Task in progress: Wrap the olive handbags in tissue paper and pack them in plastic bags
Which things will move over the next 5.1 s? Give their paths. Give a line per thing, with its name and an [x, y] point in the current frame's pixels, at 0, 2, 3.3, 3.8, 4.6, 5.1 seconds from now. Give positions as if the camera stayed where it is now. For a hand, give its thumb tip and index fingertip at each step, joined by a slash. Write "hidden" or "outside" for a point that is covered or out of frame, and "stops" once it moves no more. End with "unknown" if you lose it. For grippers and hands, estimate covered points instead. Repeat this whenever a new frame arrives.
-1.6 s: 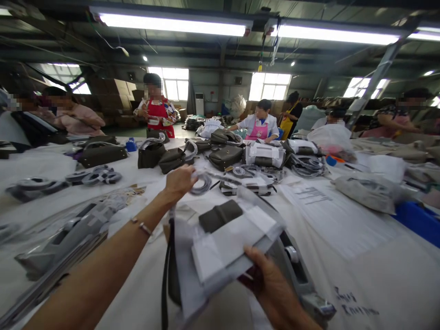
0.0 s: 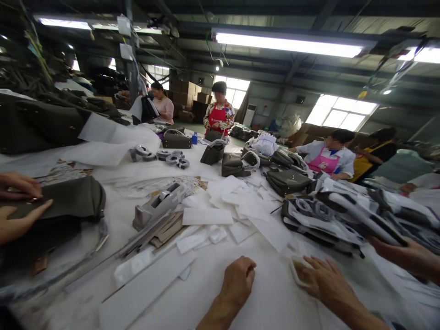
olive handbag with gold clasp: [238, 164] [244, 133] outside outside outside outside
left hand: [252, 274]/[257, 269] [256, 260]/[258, 267] outside outside outside outside
right hand: [307, 283]/[301, 275] [276, 120]/[274, 121] outside outside outside outside

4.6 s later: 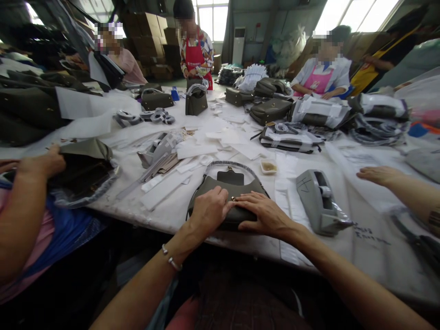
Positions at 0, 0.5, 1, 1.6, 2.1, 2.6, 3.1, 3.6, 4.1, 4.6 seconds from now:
white tissue paper sheet: [240, 146] [240, 146] [240, 146] [240, 146] [240, 146] [240, 146] [240, 146] [241, 138] [207, 163] [231, 188]
left hand: [233, 203]/[226, 201] [239, 199]/[232, 205] [216, 220]/[226, 201] [238, 225]/[230, 201] [210, 226]/[205, 199] [237, 213]/[232, 191] [233, 207]/[233, 195] [231, 207]/[231, 195] [232, 206]/[232, 200] [226, 206]/[228, 208]
right hand: [239, 229]/[234, 205] [241, 232]/[236, 210] [242, 223]/[234, 202] [224, 223]/[224, 195] [232, 230]/[219, 207] [231, 216]/[227, 203] [242, 146]/[240, 143] [243, 125]/[242, 124] [226, 173]/[225, 176] [230, 211]/[225, 198]

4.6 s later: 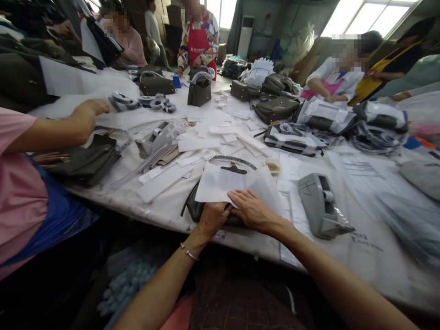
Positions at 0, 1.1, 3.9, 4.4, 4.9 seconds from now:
olive handbag with gold clasp: [230, 202] [234, 203] [216, 188] [216, 188] [228, 190]
white tissue paper sheet: [235, 186] [236, 194] [212, 191] [217, 187] [221, 183]
left hand: [229, 204]/[229, 206] [220, 222]/[224, 218] unknown
right hand: [233, 210]/[228, 196] [230, 219]/[223, 206] unknown

